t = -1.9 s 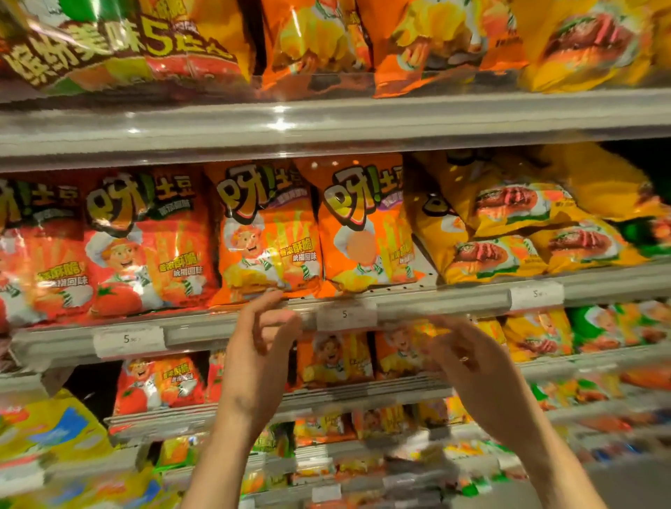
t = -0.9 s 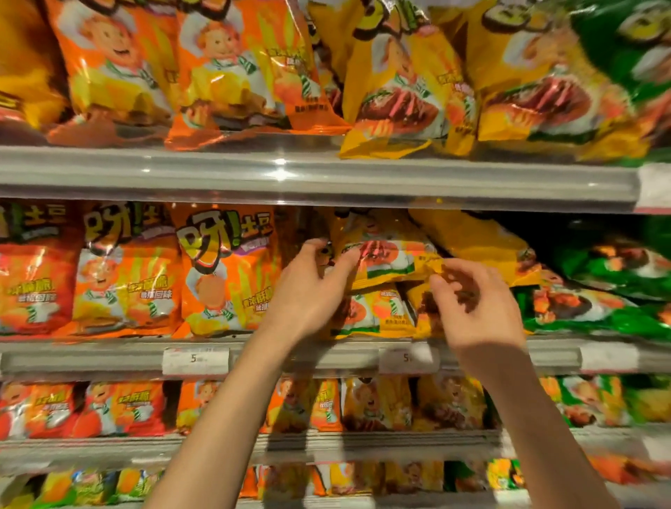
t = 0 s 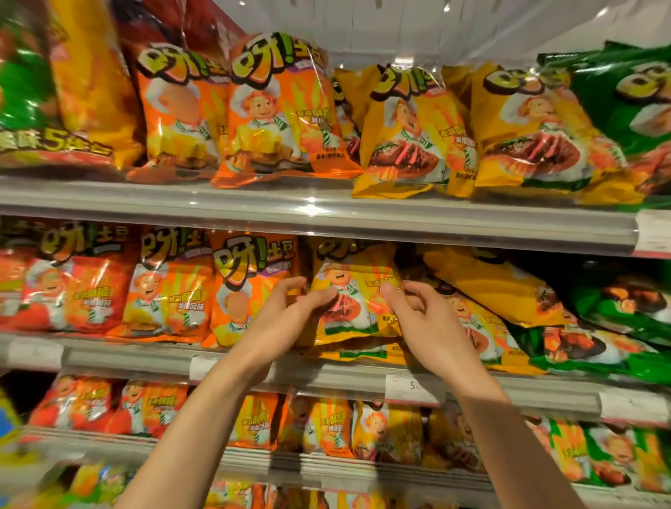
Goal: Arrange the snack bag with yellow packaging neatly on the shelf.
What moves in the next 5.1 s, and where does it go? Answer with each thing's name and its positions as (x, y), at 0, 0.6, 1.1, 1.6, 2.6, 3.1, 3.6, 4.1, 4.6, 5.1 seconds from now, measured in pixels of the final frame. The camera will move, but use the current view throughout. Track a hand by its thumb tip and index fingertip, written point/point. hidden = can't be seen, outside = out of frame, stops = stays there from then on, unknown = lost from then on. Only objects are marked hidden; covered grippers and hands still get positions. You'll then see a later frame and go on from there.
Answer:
yellow snack bag: (353, 294) (328, 302) (302, 309) (249, 306) (247, 304) (267, 307) (351, 291) (358, 298) (366, 301) (366, 301)
yellow snack bag: (362, 351) hidden hidden (349, 311) (358, 284) (355, 280) hidden hidden hidden hidden
left hand: (334, 287)/(310, 274) (309, 282)/(286, 253) (273, 299)/(255, 256) (217, 298)/(194, 258) (213, 298)/(196, 255) (240, 302)/(218, 260) (345, 284)/(310, 257) (336, 308)/(316, 271) (409, 320)/(408, 311) (474, 285)/(416, 271)
right hand: (387, 281)/(400, 274) (363, 306)/(376, 288) (341, 305)/(356, 282) (331, 298)/(375, 278) (335, 285)/(392, 259) (361, 270)/(385, 272) (372, 290)/(400, 264) (389, 304)/(404, 276) (587, 340)/(578, 330) (553, 331)/(556, 307)

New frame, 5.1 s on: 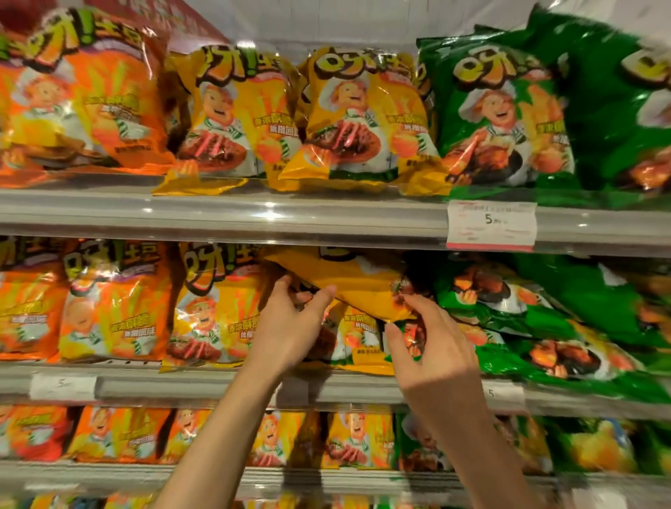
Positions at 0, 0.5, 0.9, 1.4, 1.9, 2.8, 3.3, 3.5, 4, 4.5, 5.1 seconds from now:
yellow snack bag: (349, 281) (358, 286) (347, 295) (262, 329) (215, 332) (215, 329) (306, 312) (315, 300) stops
yellow snack bag: (351, 336) (351, 336) (351, 336) (351, 336) (329, 314) (335, 283) hidden hidden hidden hidden hidden
left hand: (331, 282)/(289, 269) (375, 267)/(313, 271) (355, 278)/(303, 247) (231, 328)/(204, 267) (183, 329)/(149, 276) (182, 325)/(148, 274) (281, 302)/(246, 258) (235, 296)/(214, 270) (238, 326)/(196, 278) (189, 341)/(177, 310) (294, 408)/(293, 394)
right hand: (394, 328)/(404, 302) (387, 324)/(379, 307) (390, 319)/(395, 284) (293, 326)/(315, 294) (304, 297)/(361, 284) (326, 280)/(347, 290) (315, 291)/(348, 274) (334, 277)/(360, 255) (286, 319)/(356, 279) (301, 359)/(335, 318) (452, 446)/(448, 431)

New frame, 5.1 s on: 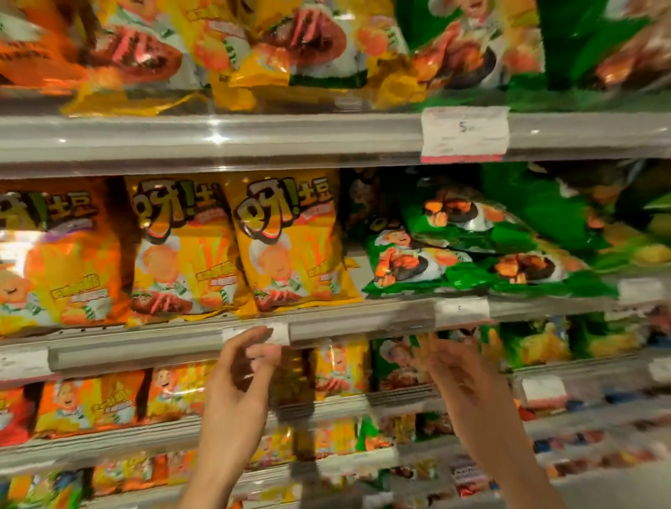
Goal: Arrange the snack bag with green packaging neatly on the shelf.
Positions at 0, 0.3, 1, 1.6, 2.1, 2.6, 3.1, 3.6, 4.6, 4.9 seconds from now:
green snack bag: (461, 215) (461, 215) (460, 213) (426, 226) (431, 245) (352, 257) (324, 259) (322, 260) (398, 232) (403, 233)
green snack bag: (414, 262) (414, 262) (414, 262) (414, 262) (418, 257) (422, 251) (404, 241) (394, 226) hidden hidden
left hand: (276, 347)/(273, 334) (391, 313)/(378, 295) (469, 189)/(406, 192) (419, 234)/(363, 208) (433, 224)/(370, 195) (344, 255)/(284, 211) (309, 253)/(250, 209) (307, 257)/(251, 212) (405, 233)/(366, 199) (408, 230)/(374, 196)
right hand: (429, 358)/(425, 346) (531, 335)/(524, 321) (515, 205)/(502, 190) (462, 201)/(457, 192) (470, 224)/(478, 190) (398, 218)/(430, 213) (392, 226)/(423, 206) (380, 228)/(424, 213) (419, 210)/(422, 199) (423, 233)/(434, 212)

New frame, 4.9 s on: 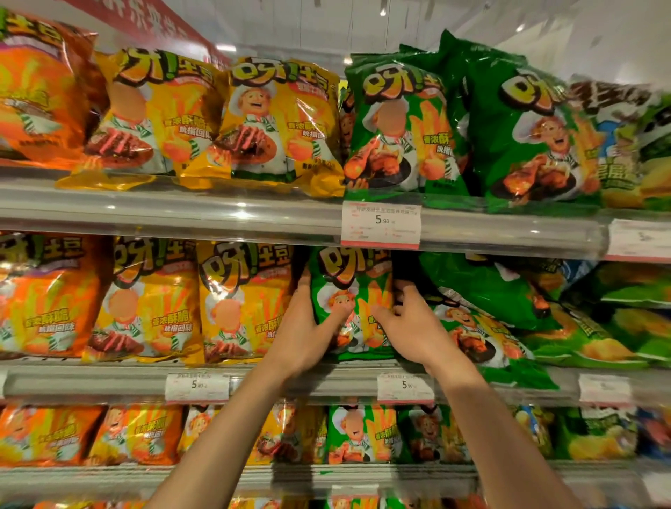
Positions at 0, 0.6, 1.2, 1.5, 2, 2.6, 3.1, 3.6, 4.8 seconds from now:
green snack bag: (491, 289) (491, 289) (491, 289) (491, 289) (483, 286) (491, 298) (512, 317) (451, 340) (424, 335)
green snack bag: (484, 341) (484, 341) (484, 341) (484, 341) (484, 341) (484, 341) (484, 341) (474, 313) (454, 287)
left hand: (351, 299)/(327, 264) (321, 336)/(300, 295) (413, 354)/(405, 343) (454, 319)/(441, 308) (479, 276)/(433, 287) (489, 273)/(430, 264) (520, 275)/(463, 269) (450, 320)/(398, 278) (417, 319)/(380, 278)
right hand: (372, 303)/(390, 283) (400, 324)/(407, 298) (571, 353)/(562, 342) (567, 319)/(564, 304) (521, 311)/(528, 279) (548, 285)/(534, 279) (545, 289)/(532, 292) (479, 291)/(484, 306) (460, 292)/(473, 275)

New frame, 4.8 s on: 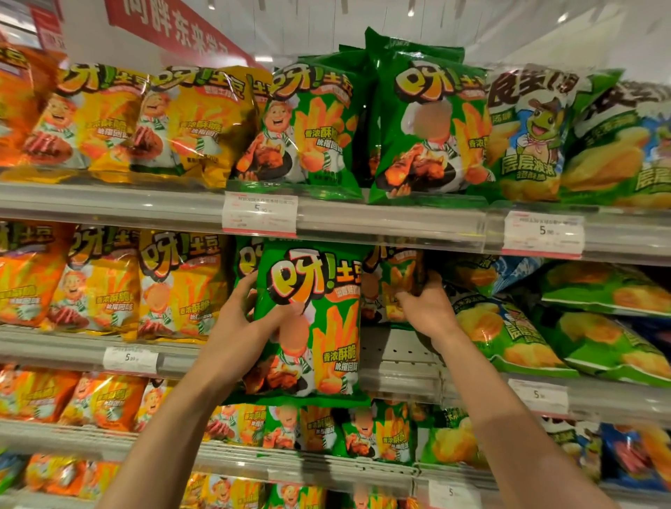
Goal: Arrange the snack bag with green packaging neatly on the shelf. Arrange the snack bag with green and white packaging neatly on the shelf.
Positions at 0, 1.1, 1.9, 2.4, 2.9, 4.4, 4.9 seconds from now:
green snack bag: (311, 322) (382, 302) (388, 301) stops
green and white snack bag: (491, 273) (491, 273) (491, 273) (495, 273) (501, 273) (515, 338) (423, 325)
green and white snack bag: (503, 334) (503, 334) (503, 334) (503, 334) (503, 334) hidden (478, 323)
left hand: (298, 305)/(278, 267) (366, 312)/(340, 272) (454, 348)/(448, 336) (490, 298)/(463, 263) (502, 285)/(486, 258) (532, 315)/(471, 283) (440, 311)/(367, 272)
right hand: (392, 288)/(415, 272) (402, 299)/(426, 275) (609, 376)/(598, 367) (575, 307)/(561, 288) (578, 302)/(568, 284) (570, 327)/(545, 304) (463, 302)/(495, 289)

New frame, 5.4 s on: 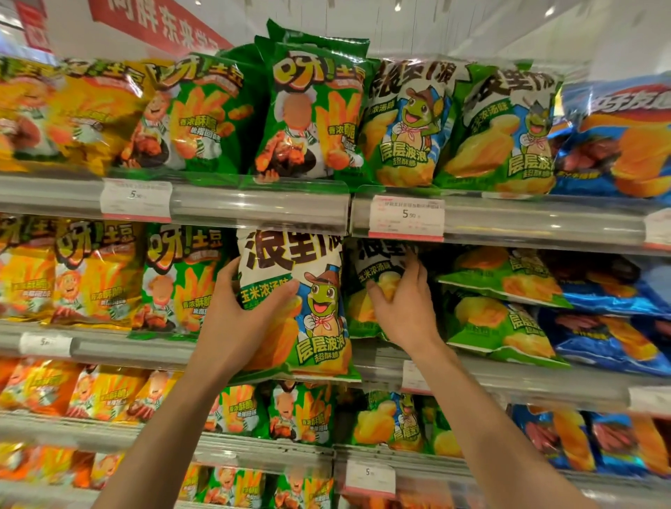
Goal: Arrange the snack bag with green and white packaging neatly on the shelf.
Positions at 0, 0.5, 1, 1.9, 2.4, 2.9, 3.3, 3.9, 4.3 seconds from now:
green and white snack bag: (294, 304) (294, 306) (325, 306) (390, 293) (398, 291) stops
green and white snack bag: (380, 292) (377, 283) (388, 278) hidden hidden hidden hidden hidden hidden
green and white snack bag: (503, 275) (503, 275) (503, 275) (503, 275) (503, 275) (503, 275) (526, 285) (523, 302) (486, 319)
left hand: (294, 287)/(248, 255) (292, 289)/(246, 256) (327, 296)/(286, 262) (385, 281)/(362, 249) (370, 306)/(367, 288) (480, 281)/(466, 256) (483, 273)/(475, 263) (515, 268)/(456, 263) (497, 290)/(429, 261)
right hand: (369, 282)/(408, 250) (371, 291)/(417, 270) (394, 262)/(399, 253) (408, 302)/(422, 275) (508, 327)/(501, 314) (578, 308)/(571, 301) (590, 284)/(571, 290) (583, 298)/(564, 292) (557, 324)/(528, 311)

